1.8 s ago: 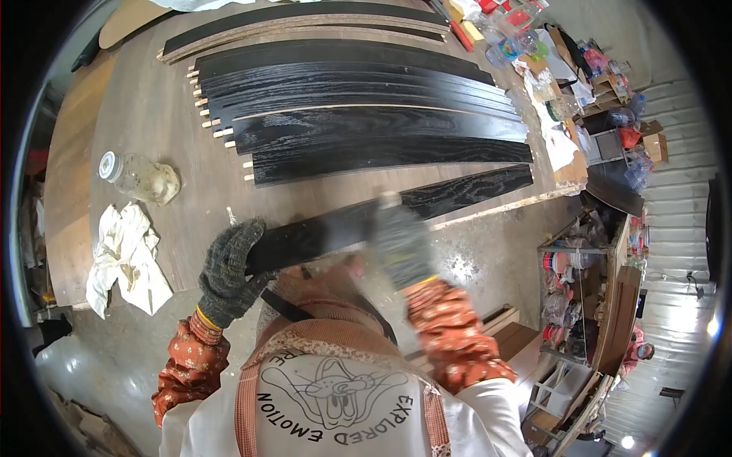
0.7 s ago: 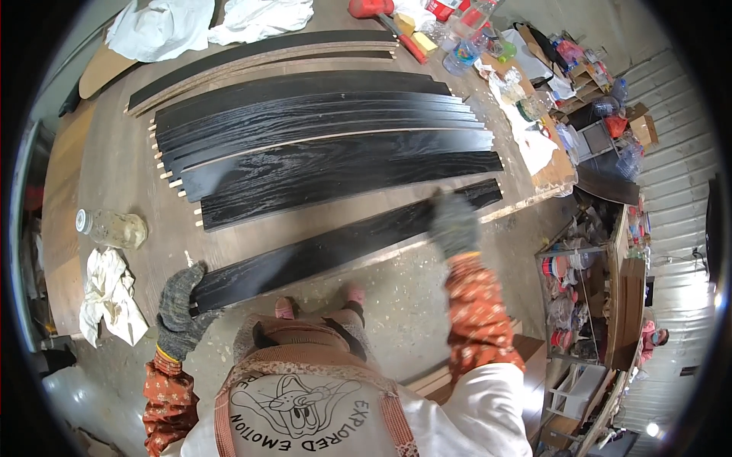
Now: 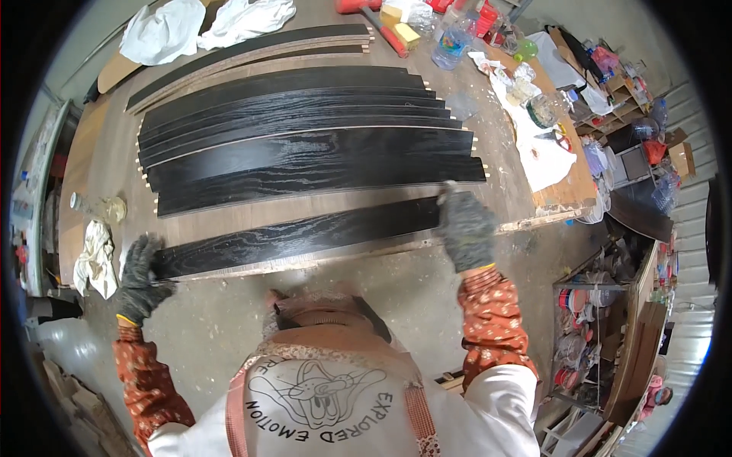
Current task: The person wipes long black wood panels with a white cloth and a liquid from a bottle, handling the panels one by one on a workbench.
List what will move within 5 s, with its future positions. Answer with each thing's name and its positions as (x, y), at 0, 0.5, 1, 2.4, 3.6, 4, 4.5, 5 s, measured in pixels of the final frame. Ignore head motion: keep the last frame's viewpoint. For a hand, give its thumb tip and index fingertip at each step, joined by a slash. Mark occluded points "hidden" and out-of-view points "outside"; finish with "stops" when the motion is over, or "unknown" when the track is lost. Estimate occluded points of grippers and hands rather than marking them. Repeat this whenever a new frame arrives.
thin dark scraper blade: (446, 192) (447, 206) (415, 219) (492, 209) (277, 225) (256, 236) (203, 261) (206, 253)
left hand: (172, 288)/(157, 242) (366, 243)/(366, 208) (372, 247)/(370, 209) (377, 246)/(373, 208) (173, 290)/(158, 254) (173, 287)/(158, 253) (178, 285)/(161, 245) (164, 280)/(151, 250)
right hand: (456, 200)/(460, 195) (444, 217)/(448, 203) (423, 225)/(430, 213) (484, 222)/(488, 214) (277, 249)/(277, 231) (248, 249)/(252, 233) (208, 280)/(212, 271) (207, 271)/(205, 249)

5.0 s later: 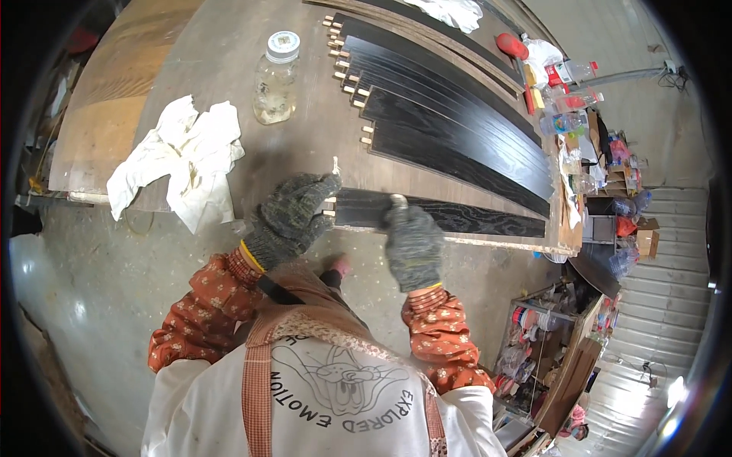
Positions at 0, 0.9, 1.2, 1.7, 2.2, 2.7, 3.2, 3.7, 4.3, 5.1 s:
thin dark scraper blade: (397, 205) (405, 217) (395, 206) (356, 192) (367, 194) (368, 199) (372, 197) (380, 192) (372, 208) (373, 205)
right hand: (393, 222)/(397, 200) (415, 224)/(411, 207) (401, 216)/(397, 195) (374, 211)/(363, 192) (377, 210)/(366, 192) (373, 216)/(369, 196) (374, 213)/(372, 190) (383, 206)/(377, 184) (378, 226)/(367, 202) (382, 228)/(380, 202)

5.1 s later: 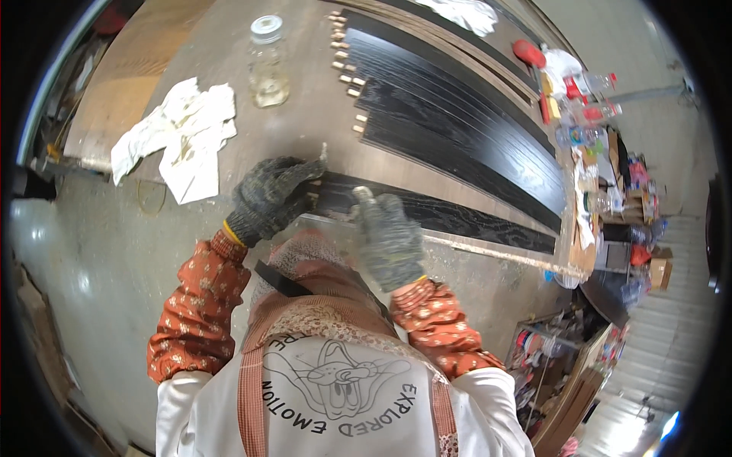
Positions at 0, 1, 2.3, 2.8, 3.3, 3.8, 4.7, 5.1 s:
thin dark scraper blade: (361, 198) (491, 235) (453, 227) (414, 227) (445, 230) (468, 229) (484, 237) (466, 237)
left hand: (311, 200)/(319, 168) (333, 227)/(356, 188) (328, 228)/(356, 187) (332, 228)/(353, 188) (340, 230)/(355, 188) (338, 228)/(357, 189) (333, 230)/(354, 190) (331, 227)/(355, 189)
right hand: (369, 223)/(368, 195) (475, 236)/(481, 231) (438, 242)/(453, 224) (409, 238)/(433, 215) (434, 242)/(448, 223) (449, 238)/(462, 227) (473, 241)/(480, 233) (472, 242)/(471, 245)

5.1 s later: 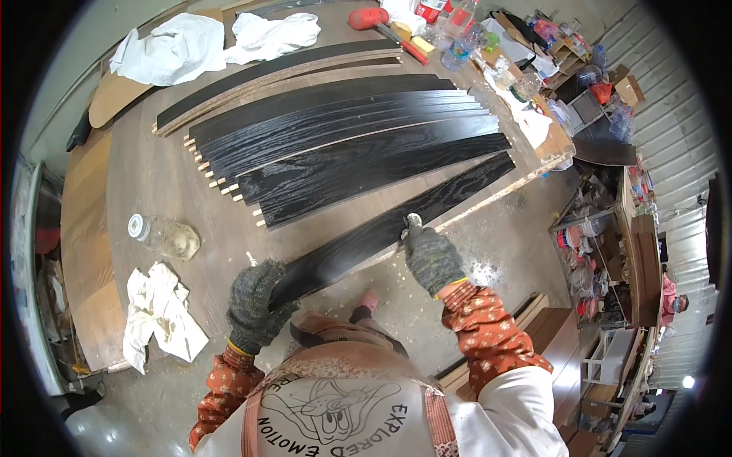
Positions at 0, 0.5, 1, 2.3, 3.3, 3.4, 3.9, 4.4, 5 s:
thin dark scraper blade: (412, 224) (440, 199) (454, 187) (487, 171) (496, 173) (514, 166) (510, 158) (477, 177) (497, 176)
left hand: (292, 302)/(283, 268) (290, 301)/(281, 269) (290, 304)/(281, 269) (394, 248)/(389, 204) (394, 236)/(395, 205) (395, 236)/(396, 204) (396, 235)/(396, 204) (395, 235)/(396, 204) (405, 232)/(401, 202)
right hand: (418, 225)/(423, 225) (434, 204)/(440, 210) (442, 198)/(446, 196) (478, 178)/(480, 180) (497, 174)/(495, 174) (501, 173)/(499, 173) (497, 163)/(497, 163) (470, 186)/(471, 187) (487, 185)/(485, 174)

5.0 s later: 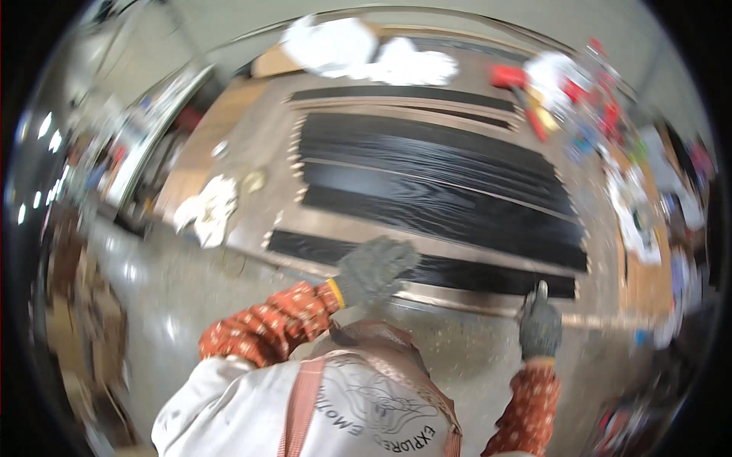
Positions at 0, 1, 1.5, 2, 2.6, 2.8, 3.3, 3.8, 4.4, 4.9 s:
thin dark scraper blade: (540, 292) hidden hidden hidden (596, 259) stops
crumpled white cloth: (210, 209) (210, 204) (217, 241) (281, 236) (338, 286) (312, 271) (295, 227) (409, 252) (468, 272) (525, 275)
clear plastic bottle with white cap: (240, 168) (240, 168) (240, 168) (240, 168) (266, 210) (270, 238) (263, 201) (240, 178) stops
left hand: (404, 285)/(418, 257) (225, 213)/(207, 200) (230, 254)/(231, 233) (231, 225)/(209, 191) (283, 225)/(290, 193) (285, 240)/(296, 214) (274, 212)/(274, 186) (273, 225)/(263, 205) (323, 255)/(324, 230) (324, 256)/(323, 230)
right hand: (529, 299)/(537, 287) (438, 261)/(462, 232) (269, 247)/(269, 214) (303, 248)/(310, 228) (349, 300)/(358, 276) (332, 277)/(341, 257) (311, 232)/(324, 207) (392, 253)/(415, 240) (453, 254)/(471, 242) (514, 265)/(528, 261)

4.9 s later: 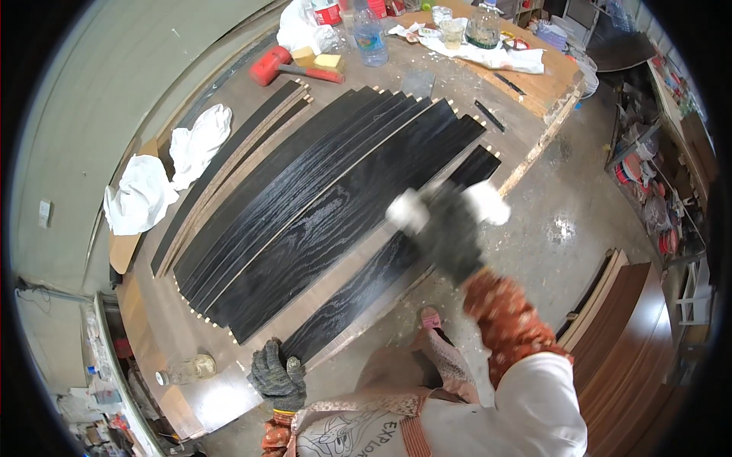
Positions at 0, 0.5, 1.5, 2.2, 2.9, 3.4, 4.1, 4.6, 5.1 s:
crumpled white cloth: (446, 208) (500, 155) (348, 311) (309, 344) (476, 181) (491, 164) (488, 166) (514, 177) (553, 214)
clear plastic bottle with white cap: (188, 370) (188, 370) (204, 338) (269, 353) (340, 289) (327, 290) (330, 290) (387, 220) (447, 166)
left hand: (296, 357)/(275, 340) (294, 358)/(274, 342) (224, 341)/(194, 324) (274, 355)/(251, 329) (373, 285)/(342, 269) (359, 285)/(303, 270) (362, 283)/(319, 265) (385, 247)/(361, 206) (432, 178)/(432, 158)
right hand: (430, 206)/(438, 188) (466, 155)/(480, 147) (337, 324)/(341, 301) (308, 360)/(310, 333) (454, 186)/(461, 163) (458, 170)/(466, 159) (458, 175)/(466, 169) (518, 180)/(522, 158) (558, 220)/(571, 202)

